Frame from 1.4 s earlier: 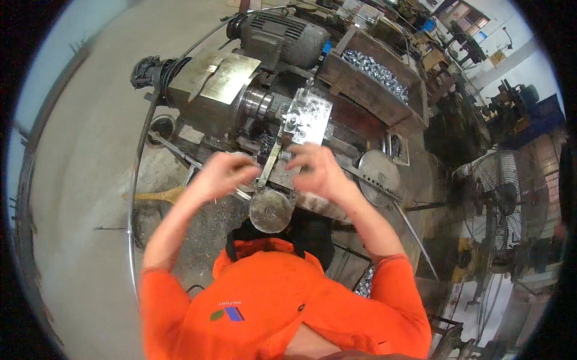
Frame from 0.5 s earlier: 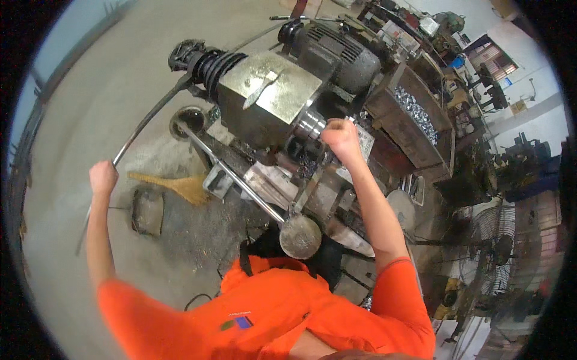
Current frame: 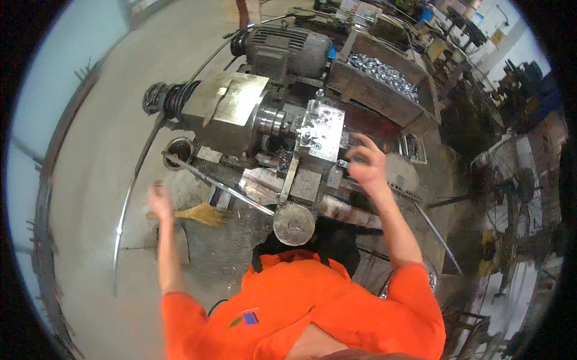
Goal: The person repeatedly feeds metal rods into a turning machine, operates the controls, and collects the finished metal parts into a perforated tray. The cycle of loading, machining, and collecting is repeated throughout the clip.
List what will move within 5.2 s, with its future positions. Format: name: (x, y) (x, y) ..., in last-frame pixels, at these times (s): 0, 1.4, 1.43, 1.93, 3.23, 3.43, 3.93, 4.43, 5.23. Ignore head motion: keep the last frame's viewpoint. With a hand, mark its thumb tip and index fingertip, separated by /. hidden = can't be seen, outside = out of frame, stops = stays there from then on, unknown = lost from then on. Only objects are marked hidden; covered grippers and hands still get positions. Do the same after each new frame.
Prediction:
long steel chuck lever: (127, 198) (127, 198) (127, 198) (127, 198) (127, 198) (136, 199) (128, 191) (155, 202) (147, 182)
steel carriage feed lever: (439, 237) (399, 249) (399, 248) (441, 236) stops
left hand: (161, 188)/(158, 183) (196, 162)/(198, 168) (196, 162)/(198, 169) (198, 162)/(200, 168) (172, 181)/(167, 175) (140, 196)/(134, 190) (128, 202)/(124, 205) (163, 218)/(154, 219) (157, 192)/(158, 187)
right hand: (352, 163)/(352, 156) (389, 275)/(388, 274) (388, 274)/(389, 273) (433, 236)/(445, 229) (335, 151)/(331, 138) (294, 138)/(293, 132) (290, 141)/(290, 136) (305, 131)/(309, 124) (394, 268)/(400, 262)

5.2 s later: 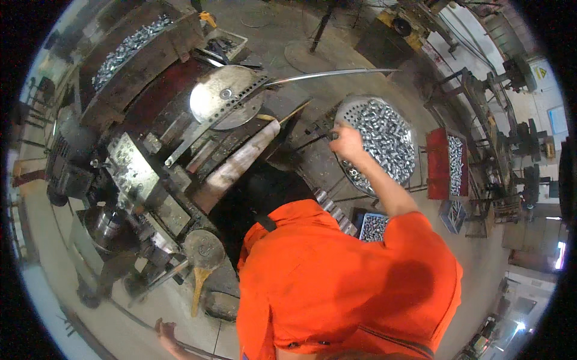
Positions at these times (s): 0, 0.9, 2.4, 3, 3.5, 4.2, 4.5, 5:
long steel chuck lever: (153, 329) (155, 343) (173, 339) (158, 348) (172, 352) stops
steel carriage feed lever: (332, 73) (332, 73) (332, 73) (332, 73) (332, 73) (331, 71) (344, 81) (311, 130)
small metal workpiece: (334, 136) (216, 194) (120, 207) (114, 204) (119, 209) stops
left hand: (163, 324)/(160, 319) (149, 253)/(153, 246) (192, 333)/(192, 341) (171, 356)/(168, 357) (171, 285)/(171, 286) (160, 288)/(158, 287) (140, 286)/(148, 284) (143, 286)/(146, 286)
right hand: (328, 144)/(327, 133) (252, 201)/(225, 202) (125, 208)/(123, 206) (120, 213)/(118, 203) outside (333, 86)/(324, 65) (345, 90)/(350, 82) (335, 158)/(338, 151)

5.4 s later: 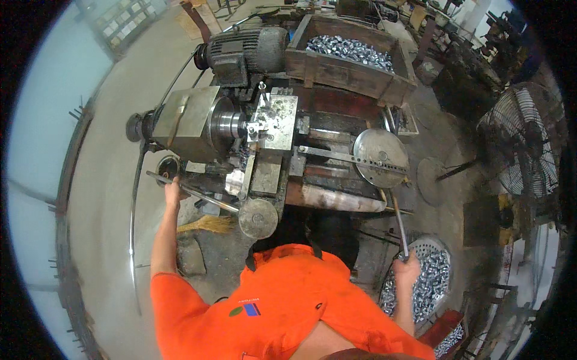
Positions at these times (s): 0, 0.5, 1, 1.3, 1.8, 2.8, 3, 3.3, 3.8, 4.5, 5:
long steel chuck lever: (133, 225) (133, 225) (133, 225) (133, 225) (133, 225) (133, 225) (133, 225) (133, 225) (133, 225) (133, 225) (153, 219)
short steel cross-slide lever: (194, 193) (197, 193) (197, 193) (197, 193) (197, 193) (208, 194) (203, 196) (202, 191) (202, 193) (198, 191) (198, 191)
steel carriage feed lever: (401, 229) (441, 209) stops
small metal workpiece: (247, 126) (247, 126) (247, 126) (247, 126) (235, 125) hidden hidden hidden hidden hidden hidden
small metal workpiece: hidden hidden hidden hidden hidden hidden hidden hidden (396, 259) (292, 130) (257, 121)
left hand: (177, 176)/(180, 181) (175, 185)/(180, 188) (218, 203)/(209, 205) (211, 210)/(204, 205) (128, 214)/(126, 218) (185, 186)/(182, 176) (214, 175)/(212, 172) (213, 171)/(209, 170) (212, 172)/(208, 171) (153, 191)/(151, 187) (162, 237)/(153, 238)
right hand: (400, 259)/(411, 250) (410, 216)/(427, 200) (357, 233)/(359, 222) (353, 185)/(353, 172) (244, 138)/(246, 131) (317, 184)/(313, 163) (399, 228)/(404, 217) (402, 276)/(406, 268) (399, 266)/(405, 263) (298, 151)/(286, 145) (248, 131)/(246, 128)

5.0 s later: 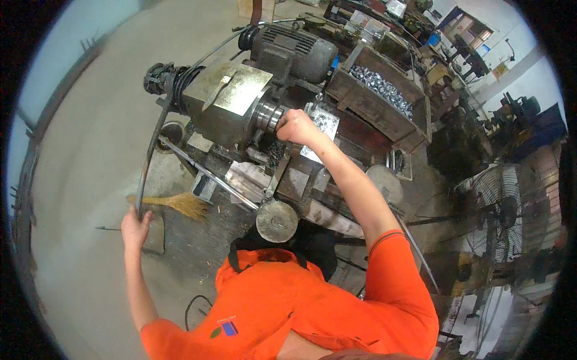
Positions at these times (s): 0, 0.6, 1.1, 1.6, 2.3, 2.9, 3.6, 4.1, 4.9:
long steel chuck lever: (142, 189) (113, 161) (122, 183) (122, 183) (122, 183) (122, 183) (122, 183) (122, 183) (140, 186)
steel carriage feed lever: (422, 254) (422, 254) (422, 254) (406, 260) (373, 260) (422, 247) stops
steel tool slide block: (323, 130) (323, 130) (323, 130) (309, 134) (308, 131) (316, 134) (321, 131) stops
small metal workpiece: (282, 122) (293, 124) (280, 125) (280, 125) (280, 125) (280, 125) (280, 125) (280, 125) (270, 120)
left hand: (148, 212)/(136, 211) (102, 183)/(99, 179) (190, 193)/(187, 184) (172, 158)/(172, 161) (184, 148)/(185, 155) (183, 149)/(183, 155) (203, 192)/(195, 188) (159, 173)/(159, 167) (133, 194)/(136, 210)
right hand: (283, 132)/(279, 128) (299, 131)/(298, 126) (398, 223)/(398, 218) (404, 269)/(409, 267) (361, 289)/(367, 282) (410, 246)/(425, 238) (367, 251)/(370, 244) (310, 143)/(309, 130) (274, 134)/(276, 127)

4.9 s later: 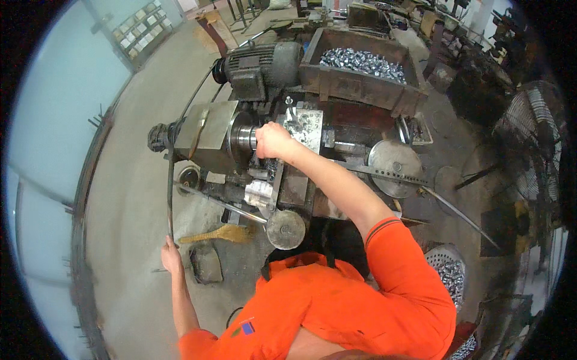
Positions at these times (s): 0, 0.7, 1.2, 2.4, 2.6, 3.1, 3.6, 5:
long steel chuck lever: (170, 229) (168, 224) (168, 224) (168, 224) (168, 224) (170, 231) (170, 229) (153, 232)
steel carriage feed lever: (463, 216) (463, 216) (463, 216) (463, 216) (463, 216) (463, 216) (463, 216) (448, 227)
small metal workpiece: hidden hidden (427, 270) (302, 201) (282, 171) (272, 140) stops
left hand: (168, 237)/(175, 249) (218, 198)/(216, 190) (238, 189)/(233, 190) (302, 205)/(298, 212) (232, 204)/(229, 193) (182, 252)/(173, 254) (171, 248)/(166, 250) (190, 196)/(192, 199)
right hand: (264, 151)/(265, 143) (379, 179)/(377, 161) (425, 274)/(428, 271) (309, 222)/(302, 215) (287, 188)/(285, 183) (276, 147)/(270, 144) (267, 144)/(274, 141) (446, 238)/(452, 234)

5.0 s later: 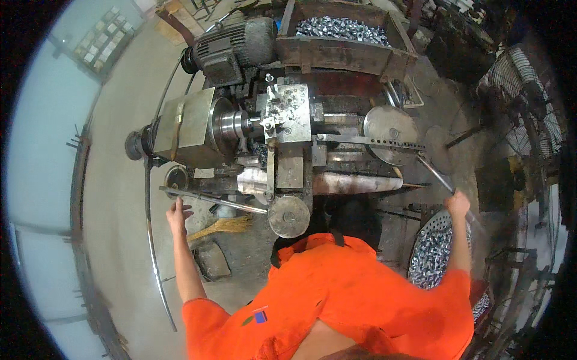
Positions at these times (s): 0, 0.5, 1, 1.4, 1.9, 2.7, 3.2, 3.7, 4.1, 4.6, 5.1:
long steel chuck lever: (151, 245) (151, 245) (151, 245) (151, 245) (151, 245) (151, 245) (153, 245) (166, 238) (169, 243) (171, 234) (171, 234)
steel carriage feed lever: (450, 189) (414, 205) (444, 190) (461, 178) stops
small metal workpiece: (253, 122) (253, 122) (253, 122) (253, 122) (253, 122) (253, 122) (244, 125) (250, 124) (298, 71) hidden hidden
left hand: (180, 199)/(183, 200) (190, 186)/(194, 190) (189, 187)/(194, 195) (197, 204)/(197, 207) (229, 205)/(226, 211) (208, 214)/(201, 210) (149, 256)/(160, 264) (169, 255)/(177, 263) (185, 254)/(180, 261) (215, 195)/(209, 188) (233, 178)/(228, 178)
right hand: (448, 199)/(454, 194) (411, 234)/(415, 232) (447, 199)/(454, 191) (423, 188)/(436, 172) (394, 210)/(395, 199) (303, 132)/(295, 119) (249, 136)/(251, 129) (253, 137)/(257, 129) (300, 77)/(297, 67) (406, 144)/(401, 126) (434, 243)/(436, 238)

